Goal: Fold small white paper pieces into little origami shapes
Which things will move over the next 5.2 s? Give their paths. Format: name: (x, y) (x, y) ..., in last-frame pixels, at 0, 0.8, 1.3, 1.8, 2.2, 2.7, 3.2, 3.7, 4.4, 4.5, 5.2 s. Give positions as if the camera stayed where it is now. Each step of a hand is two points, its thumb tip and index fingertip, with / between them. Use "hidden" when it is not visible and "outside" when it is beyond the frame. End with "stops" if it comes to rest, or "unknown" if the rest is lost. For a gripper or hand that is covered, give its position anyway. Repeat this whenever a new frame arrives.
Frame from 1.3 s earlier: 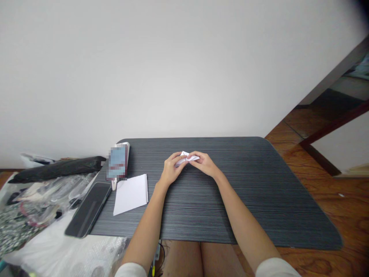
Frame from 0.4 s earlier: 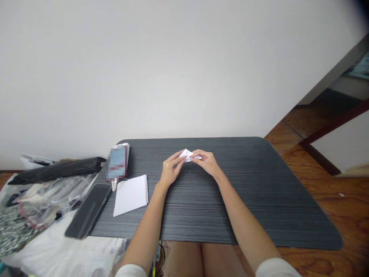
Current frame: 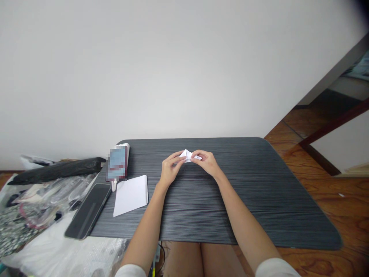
small folded white paper: (188, 155) (185, 157) (188, 164) (186, 160) (183, 160) (184, 156) (187, 156) (188, 155) (187, 157) (188, 157) (189, 160)
left hand: (184, 161)/(187, 158) (179, 158)/(176, 147) (185, 162)/(185, 161) (183, 158)/(181, 156) (186, 161)/(187, 157) (188, 163)/(186, 155) (178, 155)/(180, 156) (177, 155)/(176, 154) (180, 157)/(181, 155) (180, 157)/(181, 155) (173, 160)/(177, 160)
right hand: (191, 160)/(192, 159) (193, 152)/(190, 154) (192, 154)/(193, 161) (189, 157)/(187, 153) (186, 161)/(185, 153) (188, 160)/(185, 152) (192, 152)/(189, 151) (194, 153)/(191, 154) (193, 154)/(190, 154) (194, 154)/(191, 154) (198, 156)/(197, 157)

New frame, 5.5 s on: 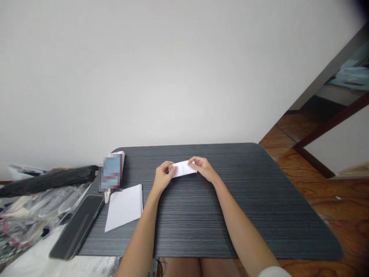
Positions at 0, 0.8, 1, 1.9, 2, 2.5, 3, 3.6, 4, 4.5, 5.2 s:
left hand: (176, 168)/(173, 172) (180, 168)/(182, 169) (179, 167)/(180, 167) (180, 167)/(180, 167) (180, 167)/(179, 168) (180, 167)/(178, 165) (179, 167)/(179, 166) (180, 168)/(180, 166) stops
right hand: (190, 165)/(190, 166) (185, 165)/(184, 167) (186, 166)/(181, 163) (185, 165)/(186, 171) (184, 165)/(185, 171) (186, 165)/(182, 163) (188, 166)/(184, 164) (189, 165)/(184, 165) (189, 164)/(186, 166) (189, 165)/(188, 169) (191, 166)/(188, 170)

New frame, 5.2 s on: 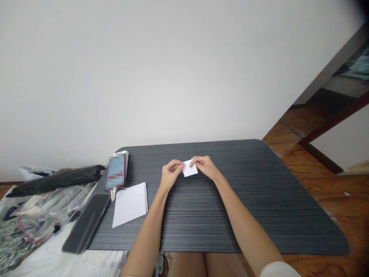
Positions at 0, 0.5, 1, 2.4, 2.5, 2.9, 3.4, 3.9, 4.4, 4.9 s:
small folded white paper: (190, 168) (189, 168) (186, 166) (187, 164) (187, 164) (188, 165) (189, 165) (188, 165) (188, 166) (185, 161)
right hand: (193, 164)/(190, 167) (189, 163)/(187, 160) (186, 165)/(186, 166) (188, 163)/(184, 160) (189, 162)/(185, 159) (191, 162)/(187, 160) (191, 163)/(189, 163) (192, 163)/(187, 160) (189, 162)/(190, 169) (187, 163)/(185, 164)

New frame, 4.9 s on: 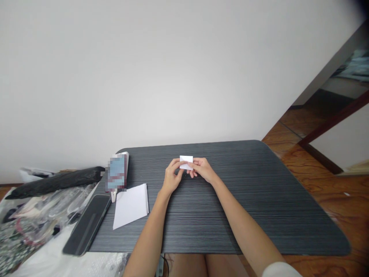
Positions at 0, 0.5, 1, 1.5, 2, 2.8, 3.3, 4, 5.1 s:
small folded white paper: (186, 162) (187, 162) (187, 161) (190, 166) (191, 168) (189, 167) (191, 165) (191, 166) (192, 169)
right hand: (188, 163)/(186, 165) (189, 168)/(186, 163) (191, 167)/(187, 162) (192, 162)/(188, 163) (191, 164)/(188, 165) (190, 162)/(188, 162) (190, 161)/(191, 163) (190, 161)/(195, 164) (189, 164)/(194, 163)

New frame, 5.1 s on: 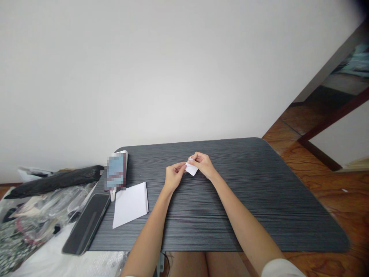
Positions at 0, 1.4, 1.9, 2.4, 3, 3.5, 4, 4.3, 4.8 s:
small folded white paper: (192, 167) (188, 164) (191, 167) (191, 166) (191, 164) (191, 164) (183, 166) stops
left hand: (188, 166)/(189, 163) (185, 164)/(184, 160) (187, 166)/(186, 166) (187, 166)/(184, 167) (185, 163)/(184, 162) (185, 163)/(184, 163) (177, 161)/(177, 158) (179, 163)/(181, 160) (183, 163)/(184, 160)
right hand: (188, 162)/(193, 162) (189, 160)/(188, 159) (189, 162)/(193, 164) (190, 161)/(195, 163) (192, 158)/(198, 160) (192, 158)/(198, 160) (188, 163)/(190, 164) (185, 166)/(185, 164) (186, 163)/(184, 169)

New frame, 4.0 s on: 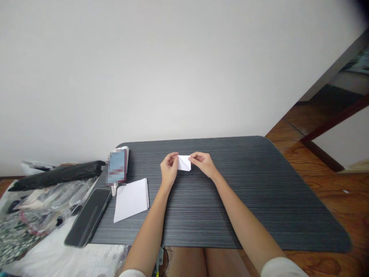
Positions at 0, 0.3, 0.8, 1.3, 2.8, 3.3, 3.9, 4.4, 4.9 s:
left hand: (178, 158)/(178, 154) (180, 159)/(182, 157) (184, 160)/(185, 157) (185, 160)/(186, 157) (182, 161)/(182, 157) (181, 161)/(183, 158) (180, 159)/(179, 158) (186, 162)/(186, 153) (184, 159)/(186, 157)
right hand: (189, 159)/(191, 161) (186, 163)/(187, 161) (188, 160)/(185, 166) (185, 164)/(184, 164) (190, 158)/(189, 157) (189, 158)/(189, 157) (187, 160)/(187, 158) (192, 154)/(191, 153) (189, 156)/(188, 154)

